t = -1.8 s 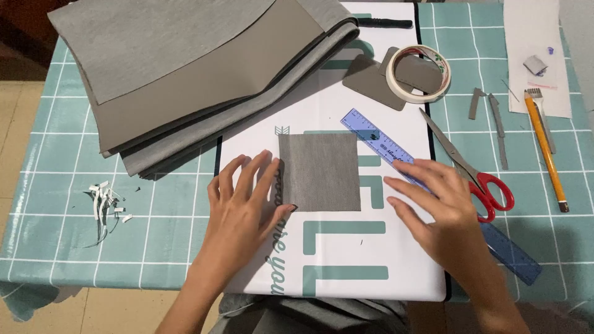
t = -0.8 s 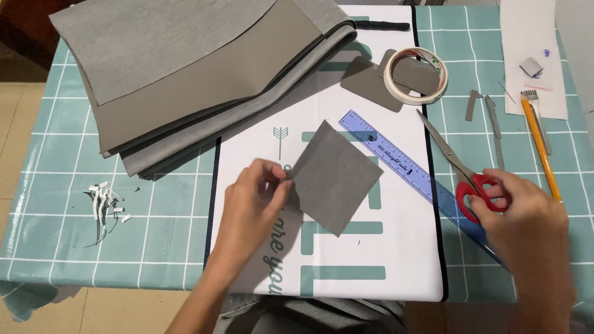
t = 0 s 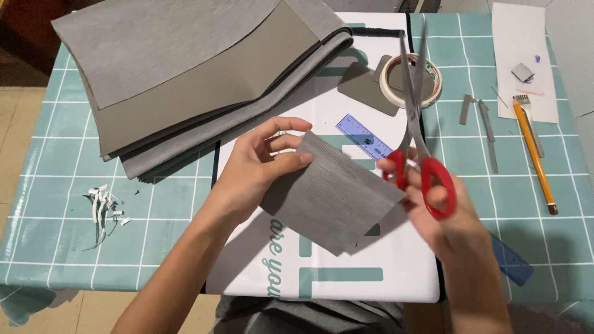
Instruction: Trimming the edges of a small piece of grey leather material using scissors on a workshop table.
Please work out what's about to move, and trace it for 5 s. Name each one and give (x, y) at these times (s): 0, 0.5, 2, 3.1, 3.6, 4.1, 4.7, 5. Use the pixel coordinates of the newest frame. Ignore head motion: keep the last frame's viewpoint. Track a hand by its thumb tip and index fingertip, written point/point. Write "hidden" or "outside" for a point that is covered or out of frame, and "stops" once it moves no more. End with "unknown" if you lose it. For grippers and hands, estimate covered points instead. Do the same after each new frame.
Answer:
small grey leather square: (332, 193) (342, 176) (315, 135) (313, 148) (311, 148) (315, 154) (321, 167) (318, 167)
red-handled scissors: (414, 130) (442, 141) (398, 252) (382, 244) stops
left hand: (310, 156)/(311, 133) (288, 112)/(288, 82) (315, 171)/(301, 162) (319, 186)/(299, 187) (317, 186)/(295, 184) (321, 190)/(295, 200) (330, 189)/(281, 212) (331, 189)/(293, 204)
right hand: (443, 198)/(397, 153) (384, 191)/(403, 158) (381, 320)/(369, 264) (365, 318)/(363, 259) (359, 311)/(362, 264) (354, 304)/(363, 259) (358, 305)/(360, 259) (343, 292)/(363, 259)

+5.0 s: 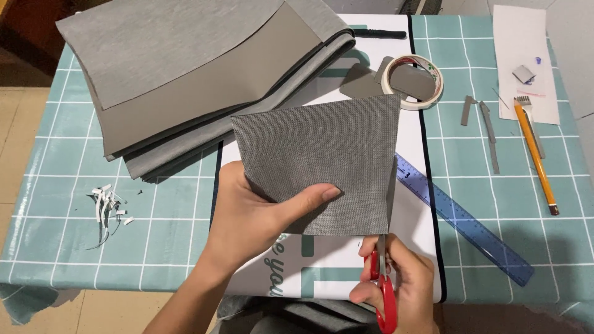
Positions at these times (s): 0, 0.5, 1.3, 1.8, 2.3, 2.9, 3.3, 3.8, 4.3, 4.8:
small grey leather square: (321, 167) (322, 181) (324, 193) (327, 201) (324, 204) (324, 210) (325, 214) (321, 215) (326, 219) (304, 171)
red-handled scissors: (382, 243) (385, 251) (387, 243) (389, 239) (384, 234) (385, 224) (385, 221) (379, 217) (385, 212) (434, 206)
left hand: (334, 189)/(297, 204) (337, 199)/(296, 217) (340, 208)/(298, 228) (338, 215)/(312, 217) (334, 216)/(316, 213) (334, 222)/(315, 220) (336, 224)/(320, 221) (332, 225)/(315, 222) (335, 232)/(321, 227) (307, 210)/(267, 151)
right hand: (346, 291)/(365, 259) (358, 305)/(363, 256) (357, 297)/(363, 230) (361, 293)/(359, 238) (348, 282)/(358, 232) (345, 274)/(357, 229) (358, 280)/(359, 210) (360, 251)/(348, 228) (353, 247)/(353, 222) (397, 224)/(414, 211)

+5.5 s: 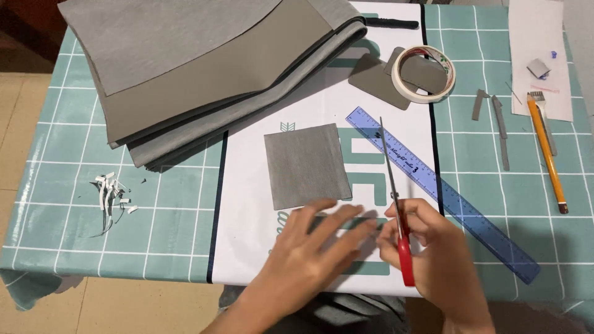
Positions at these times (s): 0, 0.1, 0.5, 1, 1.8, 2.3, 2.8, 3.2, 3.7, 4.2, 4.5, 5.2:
small grey leather square: (307, 166) (307, 166) (307, 166) (305, 167) (318, 174) (313, 176) (346, 176) (345, 193) (338, 198) (351, 194) (344, 202) (338, 204)
red-handled scissors: (395, 198) (396, 204) (450, 176) (434, 181) (462, 179) (445, 193) (431, 208) (405, 218) (394, 215) (400, 239) (401, 232) (397, 237)
thin grey leather strip: (254, 199) (234, 196) (148, 183) (131, 192) stops
left hand: (360, 250)/(370, 223) (356, 240)/(358, 241) (125, 201)/(125, 192) (296, 185)/(258, 160) (313, 205)/(304, 155) (315, 185)/(310, 144) (342, 165)/(342, 153) (351, 173)/(344, 179) (347, 178)/(343, 183) (355, 170)/(327, 182) (354, 173)/(296, 181) (350, 178)/(289, 183)
right hand: (378, 246)/(384, 227) (372, 256)/(381, 234) (412, 218)/(417, 211) (398, 218)/(402, 208) (475, 225)/(500, 182) (411, 238)/(412, 219) (417, 268)/(406, 224) (410, 287)/(389, 238) (372, 278)/(396, 249) (419, 295)/(375, 275) (404, 299)/(389, 275) (378, 291)/(396, 289)

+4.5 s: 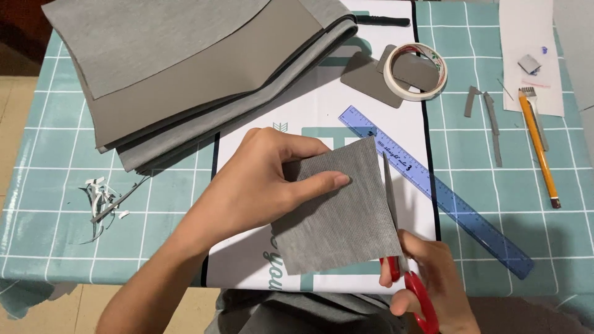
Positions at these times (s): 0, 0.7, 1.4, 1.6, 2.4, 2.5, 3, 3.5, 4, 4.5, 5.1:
small grey leather square: (338, 206) (330, 207) (330, 229) (328, 230) (325, 254) (329, 256) (325, 251) (324, 253) (309, 201) (301, 202) (301, 202)
red-handled scissors: (397, 234) (393, 238) (389, 244) (389, 244) (387, 243) (389, 242) (386, 236) (382, 231) (437, 199) (458, 176) (489, 175)
left hand: (349, 175)/(289, 184) (345, 180)/(282, 187) (357, 198)/(286, 191) (357, 198)/(289, 196) (363, 217)/(304, 220) (364, 216)/(297, 213) (362, 216)/(297, 213) (361, 217)/(297, 210) (328, 180)/(307, 172) (353, 195)/(353, 202) (84, 188)/(77, 192)
right hand: (401, 302)/(386, 277) (374, 293)/(393, 290) (371, 309)/(370, 276) (371, 307)/(381, 279) (367, 330)/(353, 231) (366, 325)/(351, 246) (345, 304)/(352, 256) (353, 313)/(357, 253) (407, 248)/(398, 228) (419, 210)/(424, 204) (444, 208)/(447, 203)

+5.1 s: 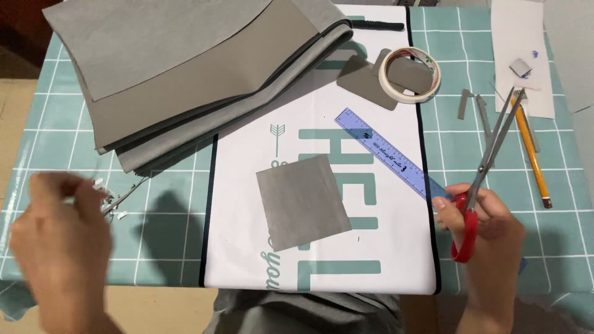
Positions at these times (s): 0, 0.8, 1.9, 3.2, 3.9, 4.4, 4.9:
small grey leather square: (303, 201) (308, 198) (330, 172) (316, 142) (312, 144) stops
red-handled scissors: (482, 171) (452, 173) (416, 163) (377, 238) stops
left hand: (83, 187)/(76, 191) (295, 210)/(272, 175) (323, 195)/(318, 187) (323, 179)/(311, 194) (330, 187)/(313, 194) (333, 187)/(316, 193) (330, 189)/(311, 197)
right hand: (439, 203)/(442, 199) (416, 209)/(427, 196) (375, 211)/(390, 187) (363, 319)/(357, 257) (364, 322)/(357, 258) (357, 323)/(356, 259) (340, 319)/(358, 257)

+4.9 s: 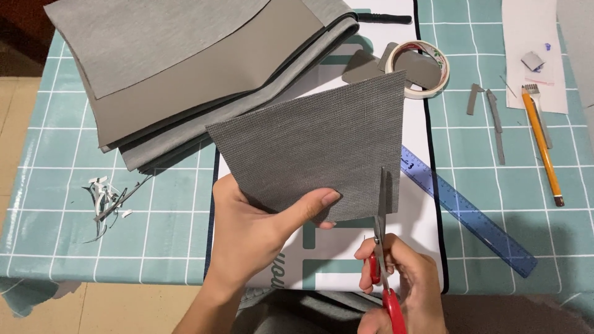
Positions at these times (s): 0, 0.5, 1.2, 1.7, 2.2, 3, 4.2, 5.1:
small grey leather square: (316, 150) (314, 151) (313, 153) (313, 151) (309, 149) (328, 157) (373, 132) (374, 148)
red-handled scissors: (380, 242) (380, 244) (380, 244) (380, 245) (379, 244) (509, 182) (512, 143) (508, 166)
left hand: (335, 193)/(315, 201) (335, 195)/(316, 206) (333, 198)/(312, 209) (333, 195)/(314, 209) (331, 194)/(310, 205) (340, 199)/(326, 185) (340, 189)/(331, 127) (336, 176)/(313, 144)
right hand: (343, 323)/(362, 260) (362, 330)/(360, 267) (363, 330)/(360, 271) (357, 322)/(362, 273) (342, 309)/(363, 275) (402, 236)/(428, 199) (408, 174)/(441, 154) (411, 181)/(441, 168)

